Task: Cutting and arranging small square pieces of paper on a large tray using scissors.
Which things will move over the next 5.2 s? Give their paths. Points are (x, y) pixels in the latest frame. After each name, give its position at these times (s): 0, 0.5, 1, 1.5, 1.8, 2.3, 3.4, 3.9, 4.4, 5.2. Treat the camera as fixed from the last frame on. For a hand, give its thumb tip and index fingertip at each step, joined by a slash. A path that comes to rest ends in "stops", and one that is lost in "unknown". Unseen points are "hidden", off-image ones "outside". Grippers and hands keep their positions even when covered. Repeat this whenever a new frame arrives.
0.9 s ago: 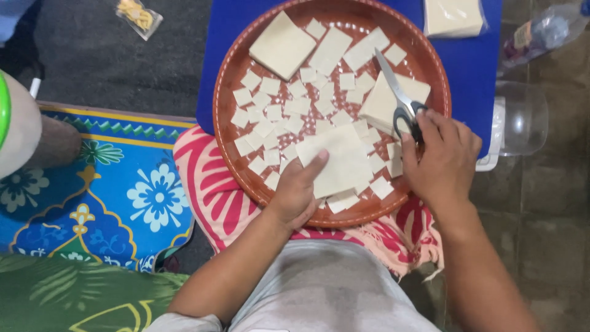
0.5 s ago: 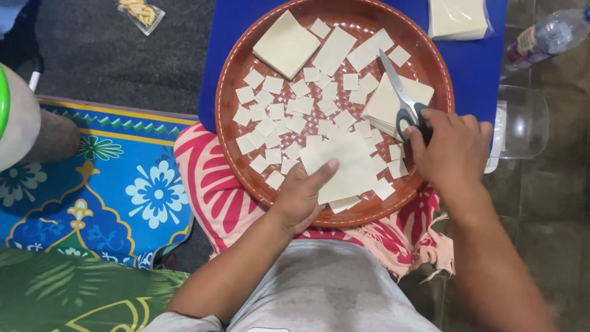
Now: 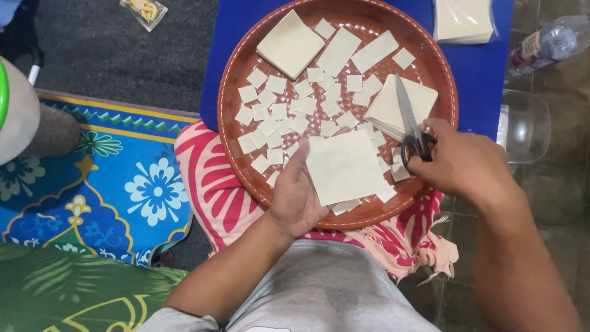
black-handled scissors: (412, 128) (420, 158) (358, 226) (362, 227) (358, 228) (366, 249) (360, 244) (357, 240) (354, 235) (351, 234)
large cream square paper sheet: (344, 167) (336, 160) (353, 175) (363, 187) (360, 191) (343, 163) (341, 154) (349, 164) (347, 167) (343, 171)
left hand: (303, 140)/(352, 137) (284, 134)/(340, 133) (307, 141)/(353, 132) (317, 150)/(373, 145) (323, 162)/(371, 151) (300, 132)/(351, 116) (280, 121)/(346, 100) (294, 127)/(358, 111) (294, 131)/(356, 117) (293, 137)/(352, 121)
right hand: (414, 157)/(427, 137) (417, 199)/(410, 151) (349, 259)/(348, 231) (347, 257)/(349, 231) (341, 256)/(346, 235) (355, 285)/(356, 254) (350, 274)/(348, 244) (344, 265)/(342, 239) (341, 260)/(340, 238) (339, 260)/(338, 240)

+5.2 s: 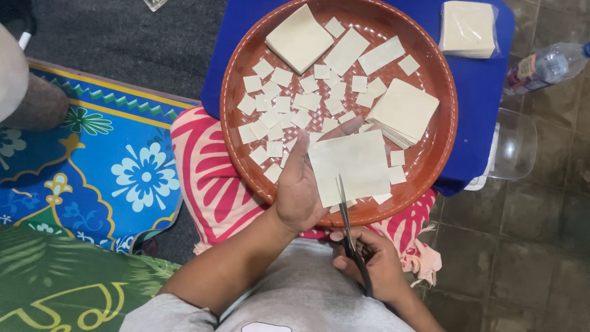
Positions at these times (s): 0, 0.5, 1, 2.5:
right hand: (334, 259)/(333, 239) (332, 258)/(332, 239) (338, 267)/(329, 240) (341, 268)/(329, 239)

